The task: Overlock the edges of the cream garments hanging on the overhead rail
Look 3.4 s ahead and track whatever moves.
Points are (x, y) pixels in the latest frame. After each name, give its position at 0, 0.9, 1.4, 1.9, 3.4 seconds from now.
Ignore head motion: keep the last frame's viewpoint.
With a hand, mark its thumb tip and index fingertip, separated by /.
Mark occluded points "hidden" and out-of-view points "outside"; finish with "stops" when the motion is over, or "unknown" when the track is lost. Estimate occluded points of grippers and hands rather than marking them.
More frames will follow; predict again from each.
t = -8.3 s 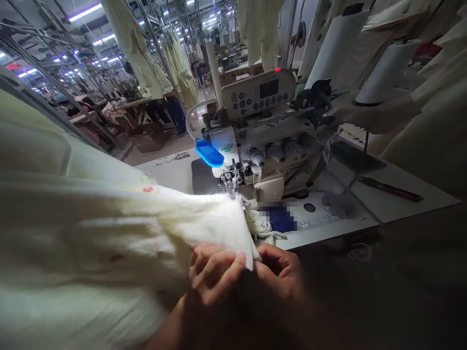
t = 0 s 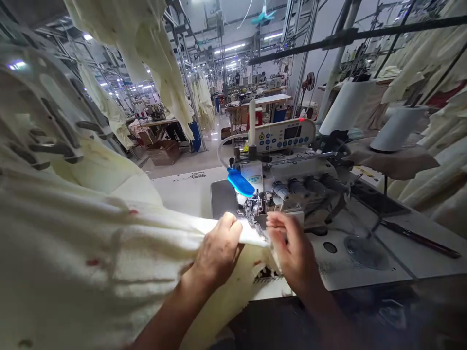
cream printed garment: (139, 272) (154, 255) (161, 255) (154, 246) (162, 251)
left hand: (242, 237)/(242, 242) (235, 225)/(228, 233) (241, 231)/(236, 237) (245, 227)/(239, 226) (254, 276)/(266, 258)
right hand: (265, 236)/(265, 219) (256, 247)/(261, 246) (266, 264)/(250, 246) (265, 249)/(260, 226) (285, 278)/(276, 279)

